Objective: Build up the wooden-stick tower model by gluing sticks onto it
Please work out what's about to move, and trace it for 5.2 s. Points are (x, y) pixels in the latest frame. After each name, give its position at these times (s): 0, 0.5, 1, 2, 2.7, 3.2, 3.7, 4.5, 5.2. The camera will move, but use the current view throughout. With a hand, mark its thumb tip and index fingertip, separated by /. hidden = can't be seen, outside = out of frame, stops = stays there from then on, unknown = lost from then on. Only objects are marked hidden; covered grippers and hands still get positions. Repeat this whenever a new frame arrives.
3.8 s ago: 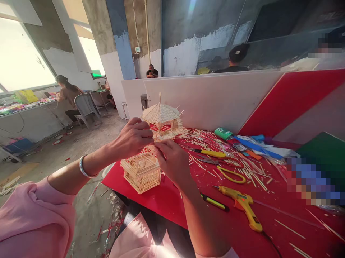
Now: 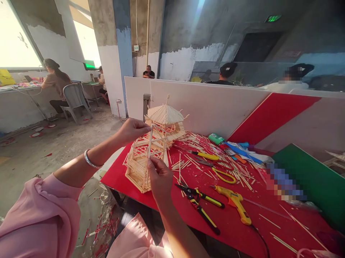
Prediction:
black and yellow cutting pliers: (193, 196) (193, 196) (193, 196) (193, 196) (209, 206) (212, 212) (205, 207) (211, 209) (192, 195)
thin wooden stick: (150, 143) (150, 144) (150, 144) (188, 207) (190, 179) (193, 177) (197, 183) (196, 192) (194, 194)
left hand: (152, 129)/(141, 136) (153, 129)/(143, 137) (152, 128)/(144, 136) (183, 206)/(184, 213) (190, 184)/(186, 194) (192, 182)/(189, 192) (195, 188)/(193, 199) (201, 189)/(195, 203) (192, 193)/(196, 194)
right hand: (149, 161)/(146, 158) (149, 160)/(146, 158) (149, 160)/(145, 159) (199, 212)/(192, 206) (217, 218)/(211, 212) (227, 237)/(208, 206) (213, 221)/(204, 201) (220, 227)/(210, 214) (197, 203)/(197, 188)

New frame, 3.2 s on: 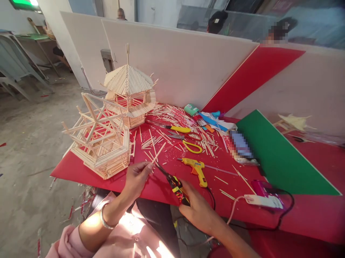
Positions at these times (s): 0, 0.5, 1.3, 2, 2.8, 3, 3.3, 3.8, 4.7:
yellow hot glue gun: (196, 167) (196, 167) (196, 167) (196, 167) (196, 167) (196, 167) (195, 164) (211, 167) (128, 90)
black and yellow cutting pliers: (174, 183) (169, 180) (175, 180) (158, 171) stops
thin wooden stick: (156, 157) (159, 163) (157, 173) (155, 175) (98, 182) (132, 173) (153, 170) (150, 178) (75, 123)
left hand: (153, 163)/(152, 172) (155, 170)/(154, 179) (161, 170)/(156, 183) (152, 175)/(157, 175) (100, 180)/(105, 178) (133, 175)/(134, 173) (157, 171)/(157, 175) (152, 176)/(150, 183) (74, 126)/(72, 134)
right hand: (183, 205)/(171, 179) (174, 193)/(168, 176) (179, 195)/(172, 185) (160, 180)/(162, 165) (111, 193)/(101, 190) (174, 169)/(169, 160) (197, 173)/(199, 167) (206, 179)/(204, 176) (121, 105)/(135, 91)

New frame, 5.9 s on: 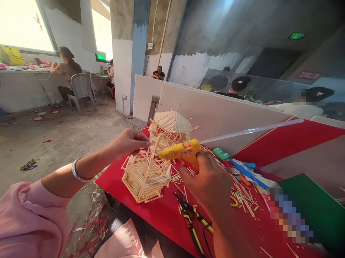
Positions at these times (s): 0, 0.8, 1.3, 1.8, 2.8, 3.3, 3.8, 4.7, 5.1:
yellow hot glue gun: (184, 151) (184, 151) (185, 150) (197, 138) (192, 136) (194, 138) (198, 141) (198, 146) (197, 146)
thin wooden stick: (148, 150) (149, 149) (152, 146) (156, 145) (155, 144) (157, 144) stops
left hand: (151, 144)/(149, 148) (152, 144)/(150, 148) (154, 142)/(152, 146) (156, 148)/(153, 151) (150, 150)/(148, 154) (153, 149)/(149, 154) (157, 147)/(152, 153) stops
right hand: (186, 162)/(192, 154) (187, 161)/(190, 154) (187, 160)/(192, 153) (196, 148)/(202, 143) (196, 146)/(198, 142) (196, 147)/(200, 143) (197, 151)/(203, 147) (195, 154)/(204, 148) (193, 153)/(203, 149)

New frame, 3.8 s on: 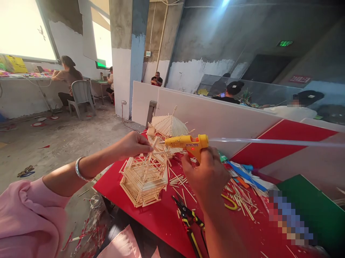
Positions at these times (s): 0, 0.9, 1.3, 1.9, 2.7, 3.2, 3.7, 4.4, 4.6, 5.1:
yellow hot glue gun: (191, 143) (191, 148) (191, 148) (191, 151) (206, 168) (227, 212) (229, 214) (231, 218) stops
black and yellow cutting pliers: (187, 214) (187, 214) (187, 214) (187, 214) (187, 214) (187, 214) (187, 214) (187, 215) (191, 221) (201, 230)
thin wooden stick: (155, 146) (154, 146) (154, 146) (154, 146) (154, 148) (147, 142) (146, 154) (180, 214) (179, 213) (180, 205)
left hand: (153, 150)/(148, 155) (154, 151)/(149, 156) (154, 151)/(150, 156) (154, 151)/(150, 156) (154, 150)/(150, 155) (147, 142)/(145, 144) (149, 158)/(148, 155) (182, 211)/(182, 212) (181, 209)/(181, 209) (177, 209)/(182, 204)
right hand: (190, 153)/(196, 149) (189, 155)/(197, 150) (187, 155)/(196, 151) (186, 158)/(195, 154) (198, 176)/(208, 182) (224, 219)/(229, 225) unknown

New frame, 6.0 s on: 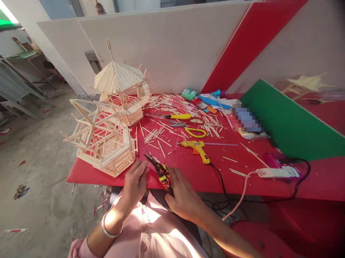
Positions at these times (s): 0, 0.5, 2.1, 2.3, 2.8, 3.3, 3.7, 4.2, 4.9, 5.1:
yellow hot glue gun: (197, 147) (197, 147) hidden (212, 122) (104, 85) (110, 88) (113, 91) (113, 93) (113, 98) (111, 99)
black and yellow cutting pliers: (162, 172) (161, 178) (152, 163) stops
thin wooden stick: (146, 166) (146, 169) (68, 125) (70, 119) (74, 118) (76, 116) (76, 117) (76, 117) (81, 119) (81, 119)
left hand: (143, 170)/(151, 164) (140, 175)/(152, 168) (67, 130)/(70, 134) (73, 124)/(73, 130) (77, 123)/(75, 130) (81, 123)/(77, 130) (81, 123)/(77, 130) (82, 122)/(77, 130) stops
right hand: (168, 191)/(164, 167) (168, 195)/(163, 174) unknown

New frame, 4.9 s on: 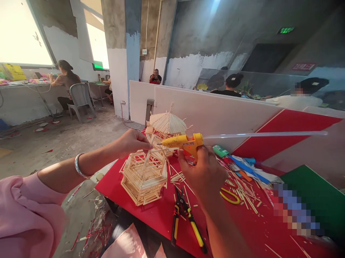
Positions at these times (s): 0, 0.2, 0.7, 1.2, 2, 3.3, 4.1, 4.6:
yellow hot glue gun: (186, 143) (185, 144) (185, 144) (193, 151) hidden (226, 223) stops
left hand: (155, 147)/(148, 152) (155, 148)/(148, 151) (154, 147)/(148, 152) (145, 133)/(141, 144) (117, 166)/(121, 162) (138, 207)/(136, 190) (122, 180)/(125, 171) (122, 182)/(124, 173)
right hand: (182, 150)/(196, 146) (181, 151)/(195, 147) (180, 151)/(194, 148) (185, 158)/(199, 153) unknown

